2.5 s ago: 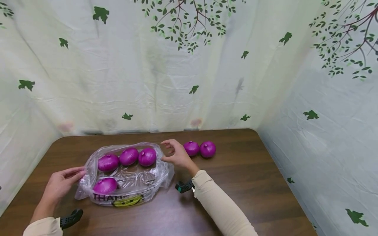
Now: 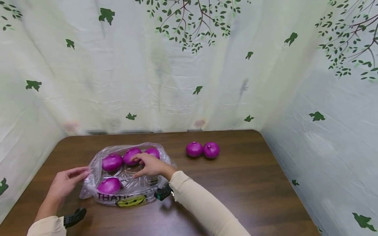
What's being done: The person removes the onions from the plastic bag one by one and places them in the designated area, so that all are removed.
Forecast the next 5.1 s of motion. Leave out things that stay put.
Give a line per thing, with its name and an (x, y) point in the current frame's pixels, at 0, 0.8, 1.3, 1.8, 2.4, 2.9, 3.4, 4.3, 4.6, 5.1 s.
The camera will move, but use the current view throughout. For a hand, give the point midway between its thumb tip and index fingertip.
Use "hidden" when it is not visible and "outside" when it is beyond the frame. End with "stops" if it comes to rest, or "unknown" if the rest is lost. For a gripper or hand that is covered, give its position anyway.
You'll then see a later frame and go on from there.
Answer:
purple onion: (109, 186) (109, 186) (109, 186) (109, 186) (108, 188) (109, 187) (111, 184) (125, 176) (131, 173) (140, 170)
right hand: (126, 169) (117, 176) (107, 181) (102, 185) (100, 187) (104, 187) (107, 185) (120, 176) (125, 173) (134, 169)

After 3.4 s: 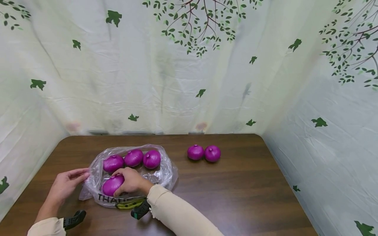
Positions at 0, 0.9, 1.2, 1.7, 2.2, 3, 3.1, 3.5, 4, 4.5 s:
purple onion: (113, 186) (127, 177) (133, 174) (142, 171) (152, 169) (163, 165) (165, 164) (175, 159) (185, 156) (194, 152)
right hand: (109, 186) (121, 177) (127, 174) (136, 171) (145, 168) (158, 164) (160, 163) (169, 159) (179, 156) (188, 152)

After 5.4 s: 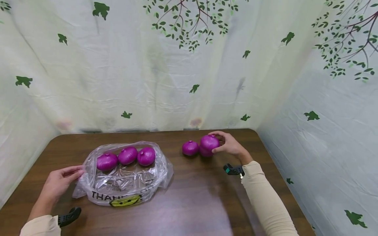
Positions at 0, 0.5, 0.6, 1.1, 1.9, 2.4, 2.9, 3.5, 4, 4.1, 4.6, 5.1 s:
purple onion: (210, 143) (219, 142) (220, 142) (225, 143) (225, 148) (225, 149) stops
right hand: (205, 143) (214, 143) (215, 143) (220, 143) (220, 148) (219, 149) (219, 149) (217, 144) (207, 139) (205, 139) (190, 139) (178, 140)

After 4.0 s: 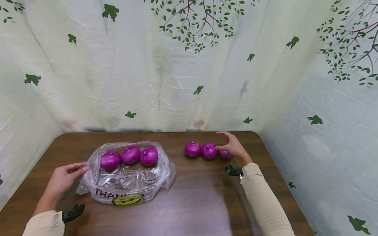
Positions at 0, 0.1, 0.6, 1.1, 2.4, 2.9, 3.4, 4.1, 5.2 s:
right hand: (210, 140) (208, 140) (194, 140) (181, 141) (151, 151) (145, 154) (143, 155) (141, 158) (149, 156)

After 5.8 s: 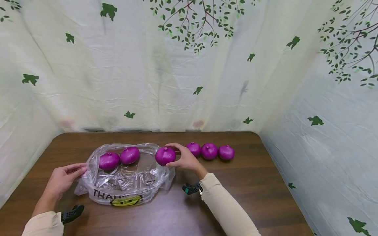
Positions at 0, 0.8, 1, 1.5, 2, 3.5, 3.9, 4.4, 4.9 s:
purple onion: (165, 156) (181, 160) (185, 162) (190, 166) (191, 168) stops
right hand: (160, 156) (177, 160) (180, 162) (185, 165) (188, 166) (188, 167) (188, 167) (188, 167) (190, 162)

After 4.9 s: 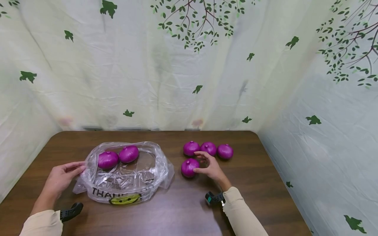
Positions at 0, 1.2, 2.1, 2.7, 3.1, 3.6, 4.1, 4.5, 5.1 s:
right hand: (189, 161) (163, 146) (142, 148) (135, 152) (129, 152) (125, 153) (123, 155) (121, 160) (121, 160)

